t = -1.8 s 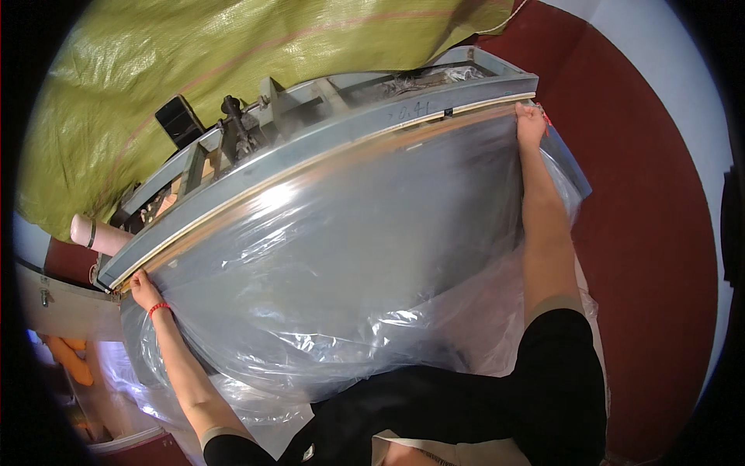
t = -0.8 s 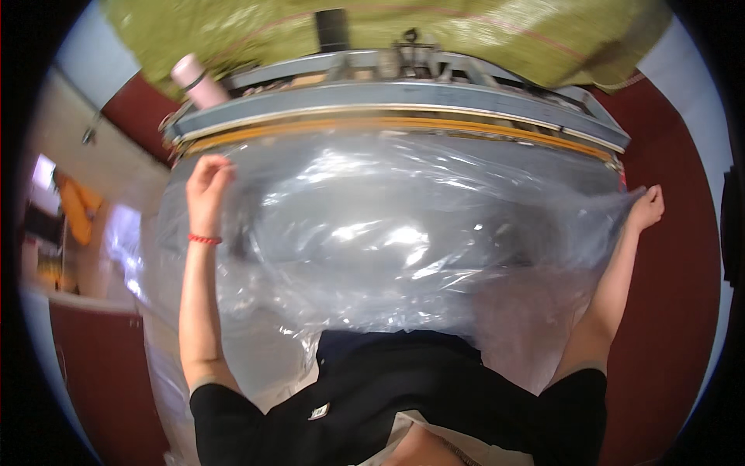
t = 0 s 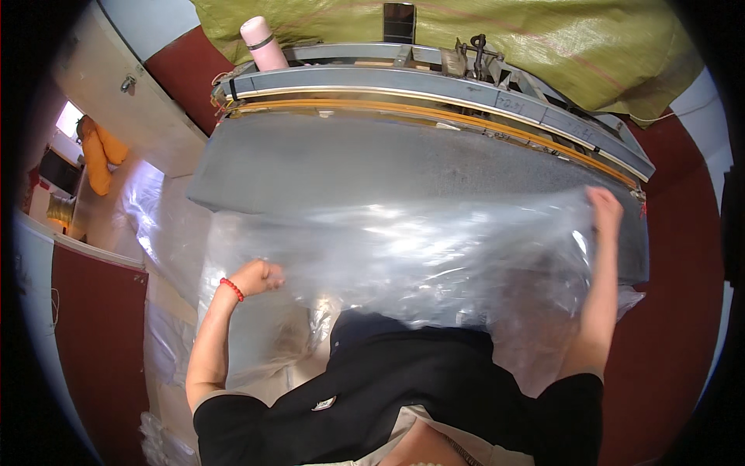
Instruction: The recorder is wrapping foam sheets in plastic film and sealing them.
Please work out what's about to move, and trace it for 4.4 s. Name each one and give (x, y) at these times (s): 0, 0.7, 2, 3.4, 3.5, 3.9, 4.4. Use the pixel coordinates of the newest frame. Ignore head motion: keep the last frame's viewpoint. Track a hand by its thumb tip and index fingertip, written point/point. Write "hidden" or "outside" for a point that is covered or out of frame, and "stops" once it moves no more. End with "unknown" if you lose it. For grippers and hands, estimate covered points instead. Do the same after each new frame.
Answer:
clear plastic film: (425, 262) (461, 256) (532, 278) (427, 253) (429, 247) (480, 223) (474, 205)
left hand: (278, 280)/(277, 280) (239, 147)/(231, 136) (455, 194)/(467, 219) (315, 161)/(309, 147) (307, 159)/(303, 148) (263, 119)/(266, 123) (257, 105)/(258, 115)
right hand: (591, 191)/(590, 192) (651, 256)/(650, 260) (650, 252)/(649, 255) (666, 260)/(664, 259) (670, 264)/(667, 263) (666, 219)/(661, 222) (632, 186)/(633, 192)

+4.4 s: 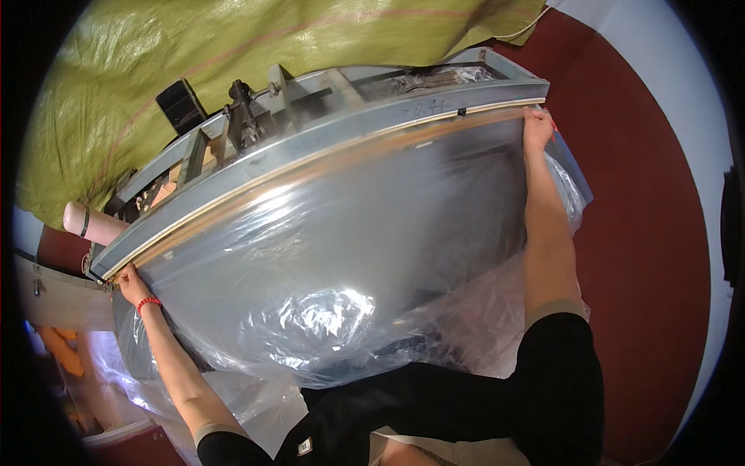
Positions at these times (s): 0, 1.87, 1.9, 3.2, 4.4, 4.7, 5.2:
clear plastic film: (349, 256) (286, 402) (288, 400) (304, 318) (425, 327) (347, 369) (294, 352)
left hand: (125, 262)/(132, 272) (209, 345)/(203, 361) (212, 344)/(206, 358) (122, 321)/(116, 319) (402, 460)/(425, 439) (123, 398)/(133, 391) (112, 408)/(111, 391)
right hand: (528, 108)/(532, 113) (222, 343)/(215, 335) (223, 339)/(216, 330) (572, 159)/(574, 155) (558, 151)/(560, 154) (568, 154)/(569, 155) (573, 155)/(575, 158)

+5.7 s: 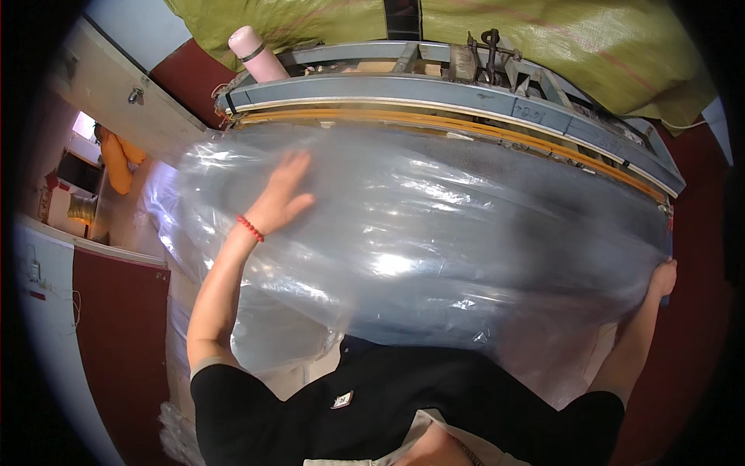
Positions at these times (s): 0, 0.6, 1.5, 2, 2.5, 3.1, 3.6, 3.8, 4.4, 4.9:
clear plastic film: (413, 245) (422, 247) (469, 244) (481, 221) (470, 223) (398, 237) (457, 261) (467, 266) (463, 282) (469, 270)
left hand: (311, 196)/(310, 159) (319, 150)/(304, 156) (283, 113)/(287, 116) (266, 115)/(264, 120) (260, 119)/(259, 119) (215, 154)/(211, 152) (328, 258)/(338, 224) (325, 239)/(323, 220) (380, 239)/(380, 238) (370, 167)/(365, 162)
right hand: (671, 257)/(670, 263) (686, 278)/(682, 275) (698, 269)/(697, 266) (660, 196)/(659, 200) (669, 200)/(665, 199) (416, 154)/(425, 152) (633, 236)/(636, 241) (645, 250)/(648, 255) stops

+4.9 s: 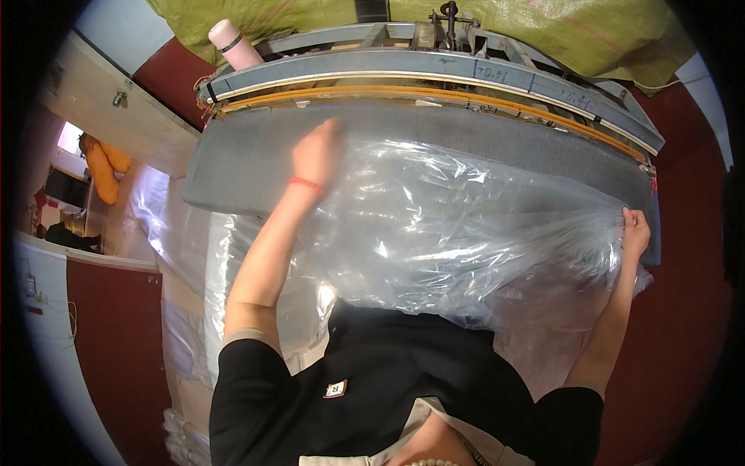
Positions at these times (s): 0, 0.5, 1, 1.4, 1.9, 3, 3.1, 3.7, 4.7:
clear plastic film: (448, 233) (450, 214) (441, 198) (433, 199) (437, 210) (397, 246) (397, 246) (391, 242) (374, 202)
left hand: (342, 139)/(337, 135) (297, 103)/(308, 106) (299, 95)/(297, 102) (282, 101)/(280, 103) (309, 108)/(310, 107) (353, 159)/(347, 157) (356, 159)/(351, 157) (363, 175)/(357, 148) (227, 152)/(208, 142)
right hand: (629, 209)/(631, 217) (636, 175)/(632, 174) (601, 135)/(602, 143) (608, 137)/(606, 142) (632, 207)/(632, 209) (377, 122)/(375, 123) (377, 122)/(375, 123) (410, 104)/(406, 109) (658, 221)/(661, 224)

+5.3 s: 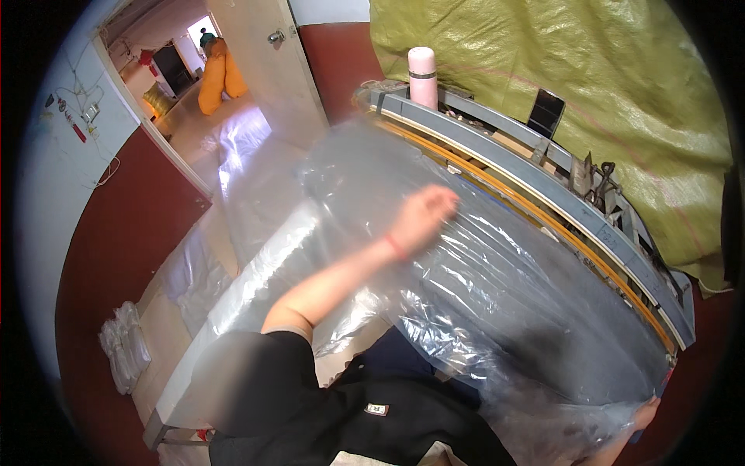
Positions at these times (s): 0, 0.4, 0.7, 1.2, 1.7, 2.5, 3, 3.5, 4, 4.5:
clear plastic film: (454, 291) (492, 333) (539, 394) (522, 385) (524, 379) (497, 318) (474, 321) (490, 329) (526, 366) (556, 375)
left hand: (451, 210)/(454, 205) (511, 425)/(532, 397) outside (528, 396)/(536, 387) (496, 387)/(514, 375) (388, 186)/(404, 175) (430, 224)/(442, 199) (426, 222)/(426, 213) (425, 204)/(424, 202) (393, 163)/(389, 165)
right hand: (657, 394)/(657, 399) (653, 385)/(655, 382) (655, 395)/(653, 399) (656, 391)/(653, 396) (656, 391)/(654, 395) (657, 394)/(654, 399) (657, 395)/(655, 400) (661, 403)/(659, 400) (667, 415)/(667, 411) (670, 404)/(672, 401)

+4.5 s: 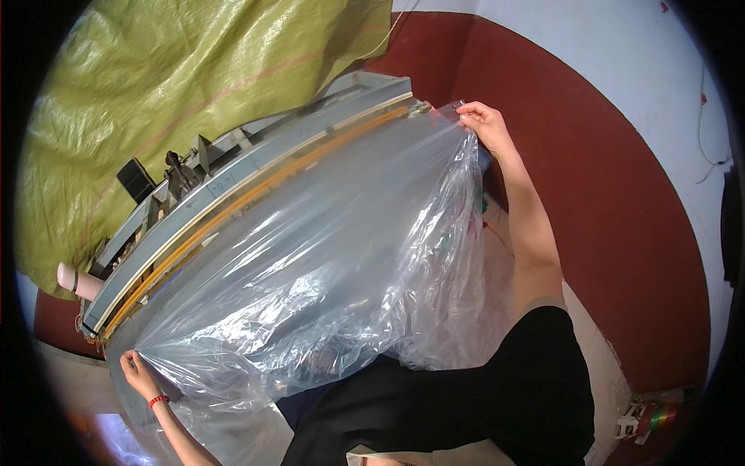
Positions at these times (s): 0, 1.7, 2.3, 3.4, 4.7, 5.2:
clear plastic film: (338, 280) (266, 287) (251, 340) (304, 320) (299, 319) (302, 310)
left hand: (133, 352)/(135, 356) (120, 320)/(123, 319) (162, 375)/(150, 370) (179, 357)/(177, 352) (174, 342)/(171, 344) (173, 326)/(171, 324)
right hand: (463, 116)/(462, 113) (405, 100)/(409, 99) (285, 208)/(291, 206) (427, 144)/(437, 145) (438, 145)/(447, 148) (466, 145)/(469, 152)

